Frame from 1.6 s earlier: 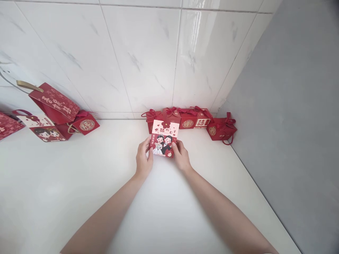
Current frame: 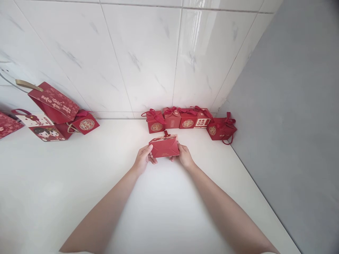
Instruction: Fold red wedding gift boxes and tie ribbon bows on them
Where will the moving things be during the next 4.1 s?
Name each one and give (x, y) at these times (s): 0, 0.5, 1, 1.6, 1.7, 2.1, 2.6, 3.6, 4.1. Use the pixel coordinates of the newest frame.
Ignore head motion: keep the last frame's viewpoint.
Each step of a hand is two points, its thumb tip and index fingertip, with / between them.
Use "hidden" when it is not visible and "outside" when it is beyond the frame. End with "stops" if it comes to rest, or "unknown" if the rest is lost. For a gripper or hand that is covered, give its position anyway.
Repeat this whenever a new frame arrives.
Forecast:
red gift box with cartoon bride and groom: (164, 147) (164, 146) (171, 140) (162, 150) (164, 151) (168, 157) (169, 157) (170, 156) (170, 154)
left hand: (152, 145)/(152, 155) (160, 150)/(158, 148) (154, 147)/(151, 139) (156, 148)/(154, 142) (158, 150)/(158, 143) (166, 158)/(164, 150) (165, 159)/(165, 151) (165, 158)/(165, 151) (160, 153)/(163, 147)
right hand: (177, 140)/(171, 153) (177, 141)/(170, 151) (177, 144)/(176, 153) (180, 148)/(184, 136) (176, 150)/(177, 139) (178, 145)/(174, 144) (190, 146)/(184, 145) (189, 144)/(189, 145) unknown

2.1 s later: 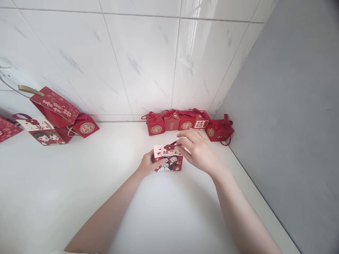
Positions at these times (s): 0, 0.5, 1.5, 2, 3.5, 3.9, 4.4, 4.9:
left hand: (166, 160)/(165, 152) (166, 161)/(165, 153) (166, 160)/(165, 153) (161, 155)/(163, 149) (157, 155)/(161, 155) stops
right hand: (179, 147)/(175, 146) (190, 148)/(184, 147) (189, 146)/(189, 147) unknown

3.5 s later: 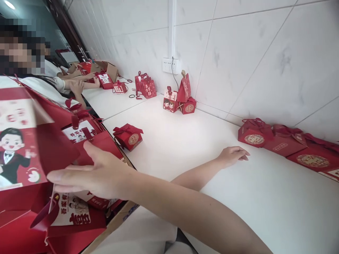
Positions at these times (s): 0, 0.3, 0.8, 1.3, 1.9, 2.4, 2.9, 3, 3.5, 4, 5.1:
red gift box with cartoon bride and groom: (22, 141) (80, 142) (103, 159) (103, 159) (103, 159) hidden hidden hidden hidden hidden hidden
red floral gift box with gold strap: (184, 89) (184, 89) (184, 89) (184, 89) (184, 89) (184, 89) (184, 89) (184, 89) (184, 89) (202, 82) (257, 170)
right hand: (23, 187)/(74, 143) (67, 178)/(85, 144) (127, 149)/(131, 146) (118, 164)/(117, 161) (219, 144)/(213, 137) (261, 148)/(275, 137) (272, 150)/(267, 148) (270, 150)/(264, 148) (266, 149)/(260, 147) (276, 146)/(266, 146) (316, 174)/(290, 165)

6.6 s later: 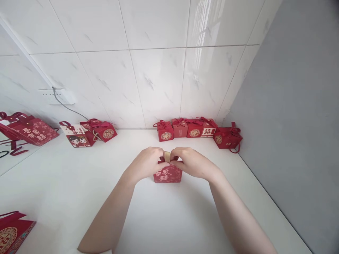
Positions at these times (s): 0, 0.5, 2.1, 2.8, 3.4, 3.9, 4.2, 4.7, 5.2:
red floral gift box with gold strap: (168, 171) (172, 179) (178, 174) (181, 185) (172, 138) (161, 130) (163, 130) (168, 133) (172, 131)
left hand: (168, 163)/(167, 167) (168, 166)/(168, 172) (169, 158)/(171, 156) unknown
right hand: (175, 161)/(174, 166) (176, 166)/(179, 170) (187, 161)/(172, 147) (192, 140)/(192, 122) (176, 150)/(174, 126) (174, 145)/(174, 140) (178, 141)/(186, 150) (178, 142)/(188, 150) (186, 135)/(190, 146)

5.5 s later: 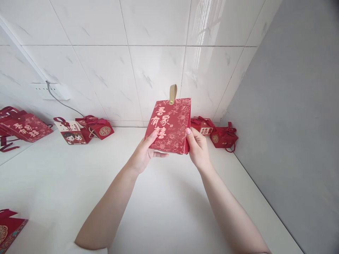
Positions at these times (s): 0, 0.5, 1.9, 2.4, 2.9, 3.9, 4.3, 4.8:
red floral gift box with gold strap: (169, 127) (169, 128) (171, 155) (171, 163) stops
left hand: (155, 131)/(163, 126) (148, 129)/(158, 125) (162, 149)/(164, 139) (171, 155)/(169, 160) (170, 155)/(171, 157) stops
right hand: (188, 129)/(189, 140) (180, 137)/(187, 149) (184, 145)/(179, 148) (177, 150)/(171, 147) (188, 153)/(187, 154) (186, 150)/(185, 153) (186, 150)/(185, 153) (181, 152)/(173, 150)

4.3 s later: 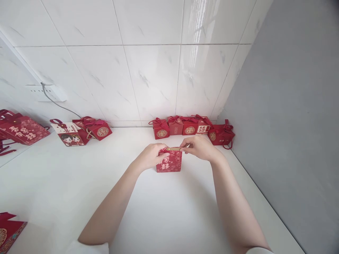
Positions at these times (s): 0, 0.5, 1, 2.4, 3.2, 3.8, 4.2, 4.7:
red floral gift box with gold strap: (169, 160) (169, 160) (169, 162) (170, 161) (168, 153) (168, 143) stops
left hand: (169, 152)/(170, 154) (169, 151)/(169, 154) (168, 152)/(168, 155) (168, 152)/(166, 153) (163, 155)/(164, 147) (163, 149)/(159, 143) (162, 148)/(162, 146) (158, 146)/(160, 144)
right hand: (183, 148)/(182, 151) (178, 150)/(170, 149) (175, 151)/(170, 153) (176, 151)/(173, 152) (175, 145)/(173, 142) (173, 145)/(173, 142) (174, 144)/(172, 140) (179, 141)/(173, 140)

